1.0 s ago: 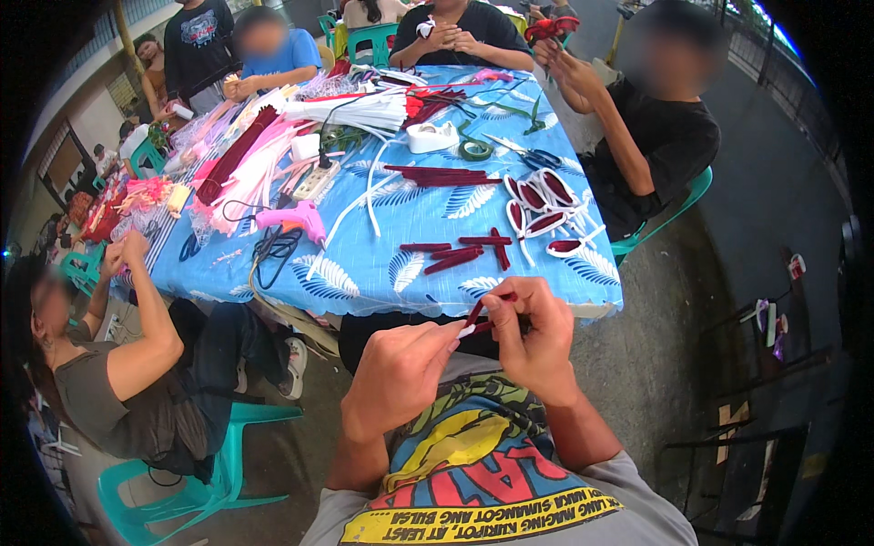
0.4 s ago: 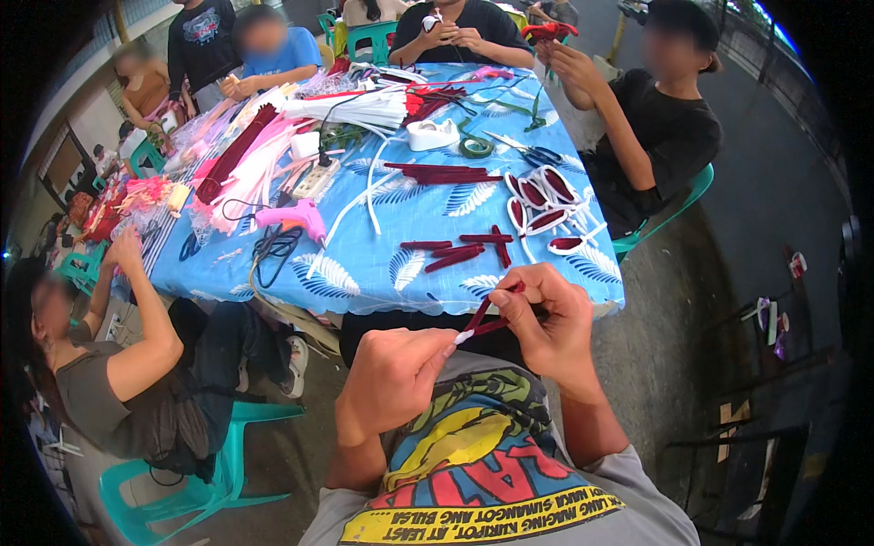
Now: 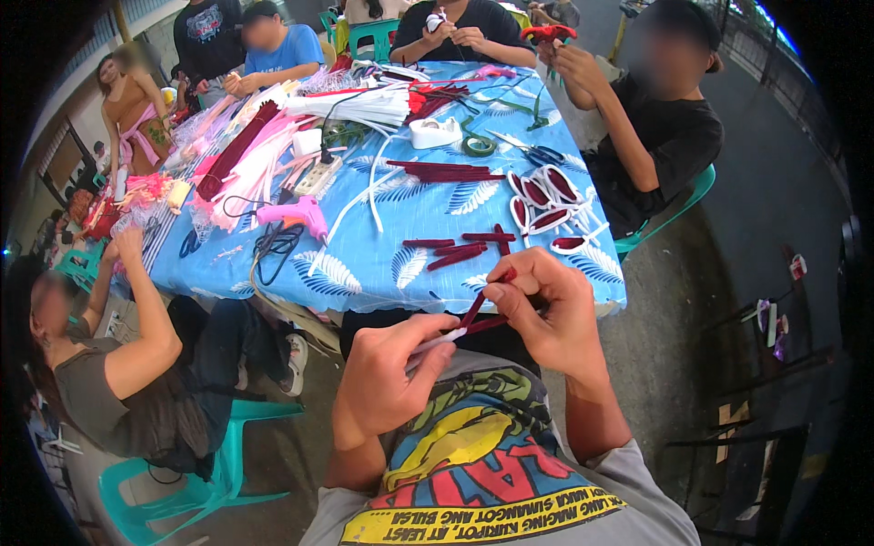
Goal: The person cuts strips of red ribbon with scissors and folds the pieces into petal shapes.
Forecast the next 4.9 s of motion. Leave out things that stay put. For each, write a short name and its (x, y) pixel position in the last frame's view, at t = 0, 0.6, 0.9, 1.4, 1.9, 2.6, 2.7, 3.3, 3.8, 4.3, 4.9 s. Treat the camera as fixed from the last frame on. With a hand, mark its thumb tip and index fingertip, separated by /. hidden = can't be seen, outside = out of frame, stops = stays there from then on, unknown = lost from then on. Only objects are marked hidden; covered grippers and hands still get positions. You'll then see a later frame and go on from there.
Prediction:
red and white pipe cleaner bundle: (466, 328) (434, 311) (395, 285) (405, 280) (426, 290) (446, 296) (446, 299) (468, 296) (475, 338) (463, 324) (463, 320)
short dark red pipe cleaner piece: (459, 248) (459, 248) (460, 249) (467, 235) (448, 304) (438, 327) (440, 327) (485, 299) (471, 333) (453, 334) hidden
left hand: (443, 337)/(453, 330) (428, 322)/(430, 318) (388, 289)/(395, 284) (404, 288)/(410, 277) (422, 305)/(429, 280) (441, 310)/(455, 289) (443, 311)/(456, 290) (460, 329)/(460, 293) (458, 351)/(463, 328) (444, 341)/(449, 319) (452, 348)/(462, 309)
right hand: (490, 294)/(497, 280) (545, 237)/(526, 210) (481, 253)/(475, 238) (479, 256)/(474, 241) (449, 312)/(435, 297) (466, 316)/(449, 301) (466, 317)/(451, 303) (488, 296)/(490, 288) (486, 327)/(476, 325) (483, 333)/(481, 327) (500, 310)/(502, 308)

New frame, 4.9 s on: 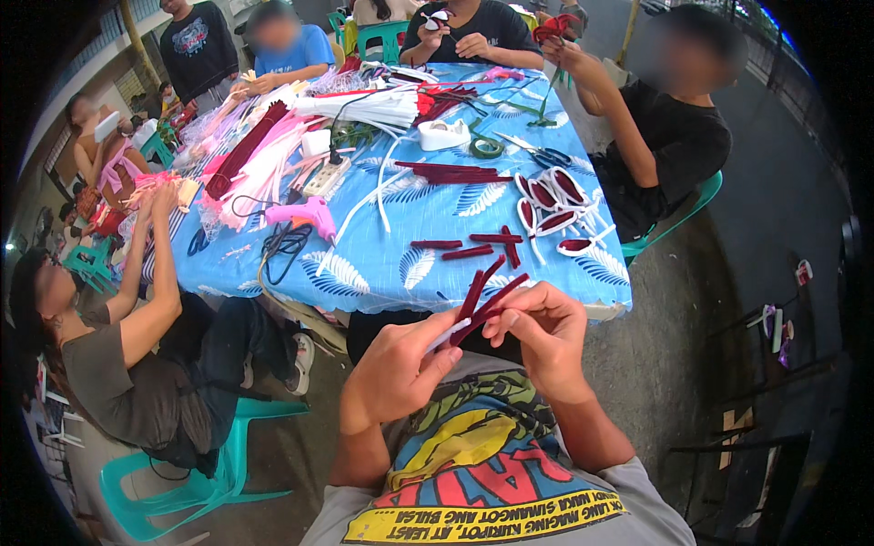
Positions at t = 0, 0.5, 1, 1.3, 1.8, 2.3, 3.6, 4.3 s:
red and white pipe cleaner bundle: (468, 321) (463, 327) (477, 348) (479, 355) (474, 347) (473, 352) (465, 356) (464, 352)
left hand: (457, 349)/(468, 310) (448, 341)/(459, 313) (464, 362)/(474, 336) (464, 366)/(475, 342) (457, 355)/(465, 333) (453, 357)/(460, 344) (442, 362)/(449, 354) (446, 356)/(448, 352)
right hand: (505, 311)/(507, 310) (529, 316)/(528, 291) (495, 342)/(498, 333) (512, 338)/(507, 332) (490, 366)/(474, 331) (488, 352)/(486, 350) (478, 364)/(485, 367) (476, 357)/(479, 362)

